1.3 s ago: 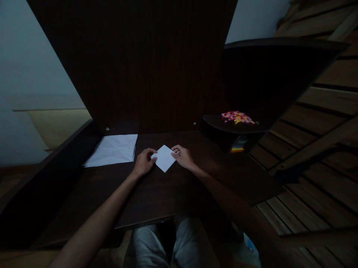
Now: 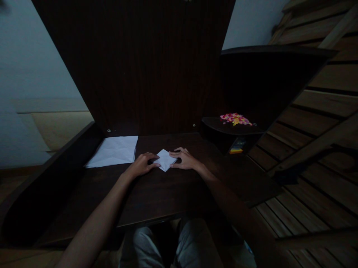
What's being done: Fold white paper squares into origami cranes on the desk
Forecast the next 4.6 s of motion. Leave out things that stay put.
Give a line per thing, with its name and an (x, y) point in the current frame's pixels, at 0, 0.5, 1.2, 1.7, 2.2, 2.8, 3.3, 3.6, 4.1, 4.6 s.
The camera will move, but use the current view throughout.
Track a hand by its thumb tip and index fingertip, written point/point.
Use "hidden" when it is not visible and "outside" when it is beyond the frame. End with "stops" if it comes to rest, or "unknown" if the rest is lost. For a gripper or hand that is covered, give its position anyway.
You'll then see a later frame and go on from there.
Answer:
left hand: (160, 165)/(161, 159) (159, 167)/(162, 158) (162, 169)/(162, 160) (160, 162)/(162, 156) (157, 161)/(160, 154) (157, 156)/(159, 151) stops
right hand: (170, 167)/(167, 155) (170, 165)/(167, 156) (171, 161)/(167, 158) (171, 157)/(167, 153) (172, 160)/(167, 154) (169, 155)/(167, 151) (168, 157)/(168, 149) (169, 158)/(165, 152) (164, 161)/(163, 156) (166, 159)/(164, 151)

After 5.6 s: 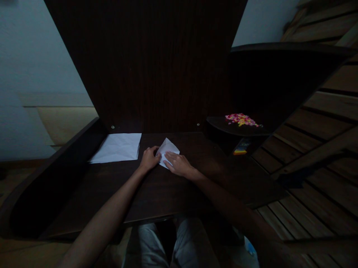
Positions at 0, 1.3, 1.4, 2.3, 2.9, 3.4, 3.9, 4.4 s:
right hand: (164, 162)/(162, 156) (165, 165)/(163, 154) (165, 165)/(164, 153) (166, 164)/(165, 148) (167, 163)/(163, 154) (166, 163)/(163, 157) stops

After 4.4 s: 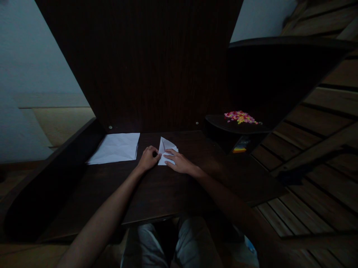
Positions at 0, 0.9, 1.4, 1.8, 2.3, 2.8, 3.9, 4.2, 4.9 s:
left hand: (160, 154)/(159, 155) (160, 154)/(157, 156) (158, 153)/(156, 156) (158, 153)/(156, 155) (161, 155)/(159, 156) (159, 155)/(157, 157) (156, 146)/(157, 146) (155, 145)/(156, 148) (158, 154)/(155, 142)
right hand: (166, 163)/(162, 157) (170, 164)/(174, 167) (173, 164)/(178, 167) (176, 153)/(176, 156) (172, 154)/(174, 144) (165, 167)/(160, 164) (164, 170)/(159, 165) stops

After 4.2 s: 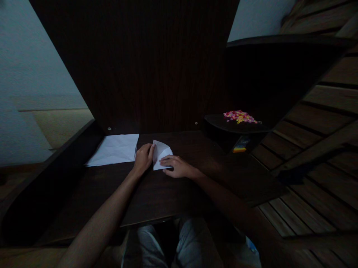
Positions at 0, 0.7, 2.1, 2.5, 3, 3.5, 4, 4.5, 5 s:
left hand: (154, 146)/(155, 149) (157, 155)/(154, 142) (160, 160)/(162, 158) (162, 167)/(163, 157) (163, 168)/(163, 157) (163, 168)/(165, 158) (162, 171)/(165, 159) (163, 170)/(165, 158) (164, 167)/(164, 157)
right hand: (164, 171)/(158, 166) (164, 171)/(159, 165) (173, 157)/(169, 155) (174, 156)/(170, 152) (172, 155)/(170, 152) (171, 157)/(170, 153) (171, 158)/(171, 155) (168, 162)/(169, 155) (166, 166)/(169, 146)

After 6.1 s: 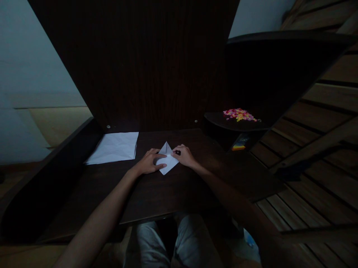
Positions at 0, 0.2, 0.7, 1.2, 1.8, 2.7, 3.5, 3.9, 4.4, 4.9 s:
left hand: (166, 166)/(167, 157) (166, 167)/(167, 158) (169, 169)/(170, 160) (169, 169)/(171, 159) (168, 169)/(172, 159) (169, 169)/(171, 160) (169, 169)/(172, 159) (169, 169)/(173, 160) (169, 168)/(171, 158) (163, 158)/(163, 149)
right hand: (172, 154)/(171, 155) (170, 154)/(171, 156) (168, 153)/(168, 154) (167, 153)/(166, 154) (166, 155)/(164, 154) (166, 156)/(164, 155) (165, 157)/(164, 156) (167, 155)/(165, 156) (171, 156)/(169, 152) (172, 156)/(171, 155)

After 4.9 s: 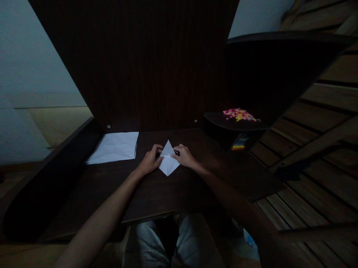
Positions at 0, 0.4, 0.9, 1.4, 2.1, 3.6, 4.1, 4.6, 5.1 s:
left hand: (163, 158)/(163, 149) (161, 158)/(166, 158) (167, 166)/(167, 159) (168, 176)/(170, 156) (166, 162)/(166, 156) (166, 162)/(167, 158) (165, 163)/(167, 157) (166, 162)/(167, 153) (166, 153)/(168, 153)
right hand: (172, 156)/(171, 155) (174, 158)/(169, 157) (169, 166)/(169, 160) (170, 171)/(169, 161) (171, 156)/(169, 158) (170, 154)/(174, 153) (170, 154)/(173, 154) (171, 153)/(173, 149) (169, 148)/(170, 146)

